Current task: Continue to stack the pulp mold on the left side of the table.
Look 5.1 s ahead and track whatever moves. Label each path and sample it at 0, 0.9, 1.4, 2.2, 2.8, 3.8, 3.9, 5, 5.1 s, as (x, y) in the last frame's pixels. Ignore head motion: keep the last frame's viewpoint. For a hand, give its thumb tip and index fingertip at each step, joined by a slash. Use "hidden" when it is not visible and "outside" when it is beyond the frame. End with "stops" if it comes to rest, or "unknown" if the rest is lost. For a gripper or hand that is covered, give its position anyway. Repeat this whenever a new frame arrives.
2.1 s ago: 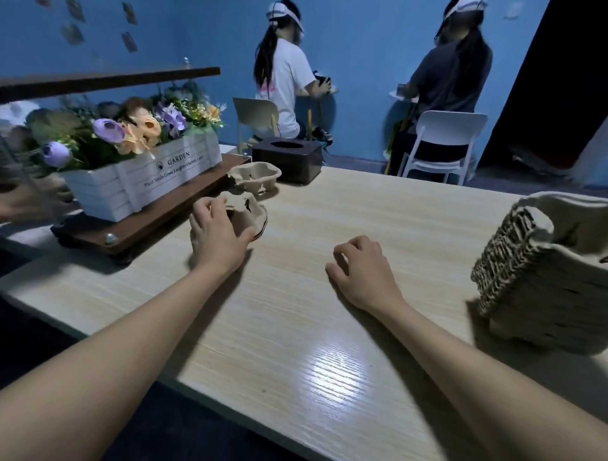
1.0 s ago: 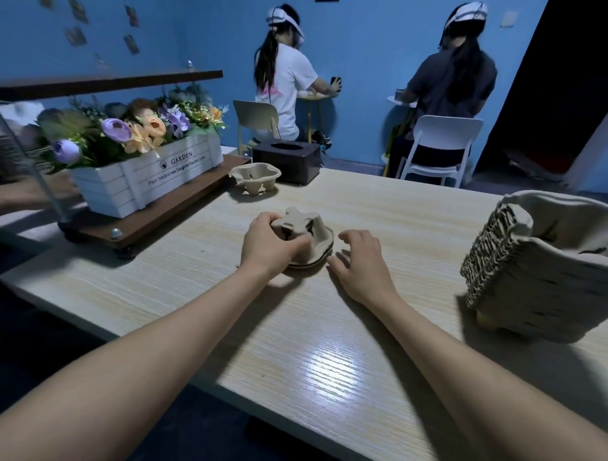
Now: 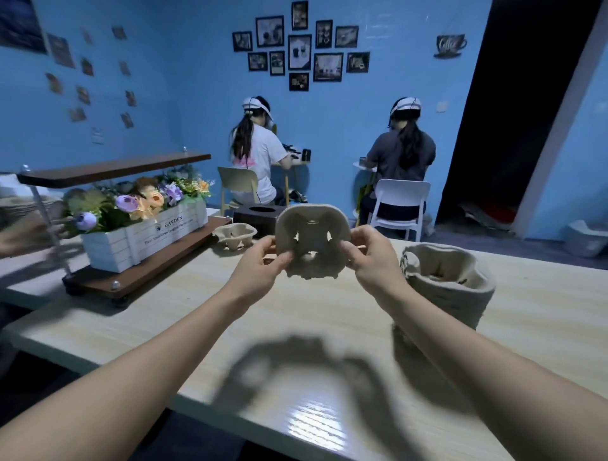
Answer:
brown pulp cup holder: (313, 240) (340, 233) (378, 233) (436, 230) (457, 257) (446, 259) (443, 257) (453, 259) (454, 259)
left hand: (291, 250)/(294, 243) (315, 239)/(308, 241) (340, 225)/(352, 235) (398, 231)/(390, 224) (413, 244)/(415, 244) (414, 272)/(419, 248) (413, 272)/(419, 247) (413, 253)/(411, 236) (406, 248)/(412, 242)
right hand: (338, 241)/(341, 243) (377, 233)/(371, 245) (405, 236)/(407, 246) (470, 237)/(478, 244) (498, 258)/(493, 269) (435, 287)/(449, 229) (430, 291)/(441, 227) (471, 254)/(488, 239) (494, 257)/(499, 257)

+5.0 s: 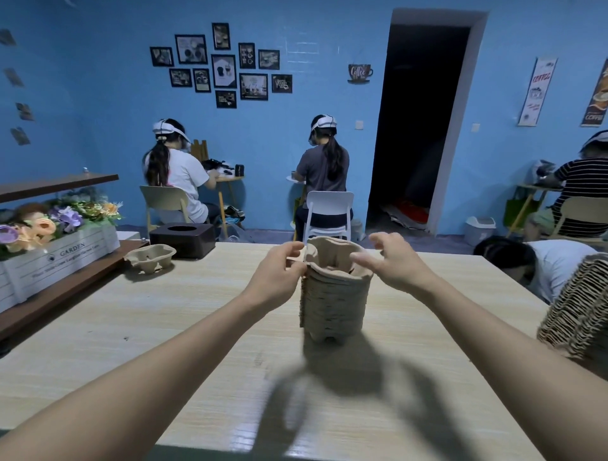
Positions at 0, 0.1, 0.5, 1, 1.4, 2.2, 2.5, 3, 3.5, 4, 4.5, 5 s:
brown pulp cup holder: (150, 257) (150, 257) (150, 257) (150, 257) (150, 257) (150, 257) (150, 255) (159, 256) (169, 266) (217, 235) (306, 223) (339, 248)
left hand: (304, 257)/(304, 242) (299, 253)/(306, 248) (306, 255)/(309, 260) (301, 253)/(301, 257) (233, 251)/(229, 246) (157, 286)/(148, 277) (156, 271)/(147, 259) (156, 263)/(160, 262) (161, 282)/(165, 275) (216, 259)/(213, 247) (273, 227)/(275, 227) (308, 247)/(309, 248)
right hand: (349, 254)/(366, 240) (368, 254)/(376, 254) (366, 260)/(367, 265) (363, 254)/(363, 255) (261, 239)/(268, 226) (191, 291)/(195, 284) (189, 289)/(194, 286) (187, 290)/(194, 285) (202, 263)/(204, 277) (240, 249)/(241, 245) (334, 232)/(330, 230) (372, 254)/(368, 254)

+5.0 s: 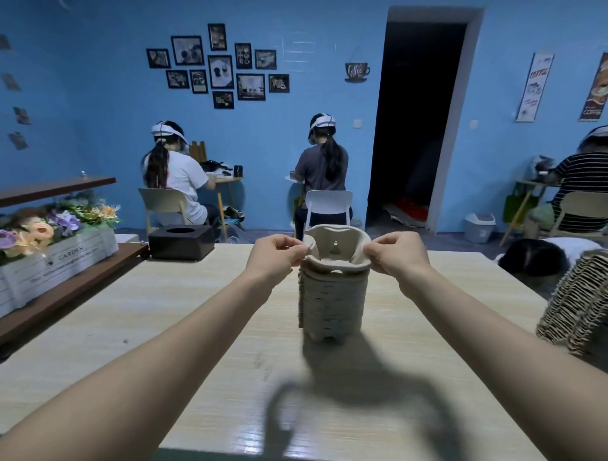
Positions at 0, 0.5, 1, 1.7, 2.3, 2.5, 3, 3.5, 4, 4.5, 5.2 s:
stack of pulp cup holders: (333, 299) (333, 299) (331, 288) (246, 274) (179, 256) (165, 251) (151, 241) (150, 241) (156, 239) stops
left hand: (306, 247)/(306, 248) (303, 250)/(301, 247) (309, 326)/(301, 298) (218, 308)/(218, 287) (151, 293)/(156, 273) (134, 286)/(147, 268) (120, 275)/(129, 261) (135, 270)/(128, 259) (204, 298)/(203, 284) (358, 348)/(356, 329) (567, 374)/(544, 340)
right hand: (370, 253)/(365, 254) (370, 252)/(361, 256) (357, 337)/(355, 307) (263, 313)/(264, 302) (192, 285)/(196, 277) (176, 278)/(183, 272) (162, 269)/(169, 265) (166, 272)/(171, 261) (234, 297)/(240, 281) (386, 349)/(390, 325) outside

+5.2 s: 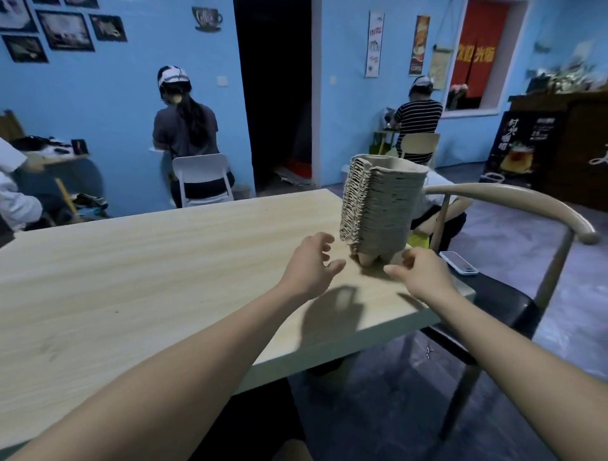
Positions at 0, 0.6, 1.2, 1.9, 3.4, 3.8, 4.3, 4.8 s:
taller stack of pulp cup holders: (380, 209) (379, 208) (276, 218) (26, 241) outside outside outside outside
left hand: (343, 258)/(332, 237) (363, 245)/(346, 220) (257, 259)/(247, 233) (8, 300)/(4, 264) outside outside outside outside
right hand: (384, 266)/(398, 264) (378, 258)/(390, 234) (281, 267)/(302, 248) (51, 296)/(84, 270) outside outside outside outside

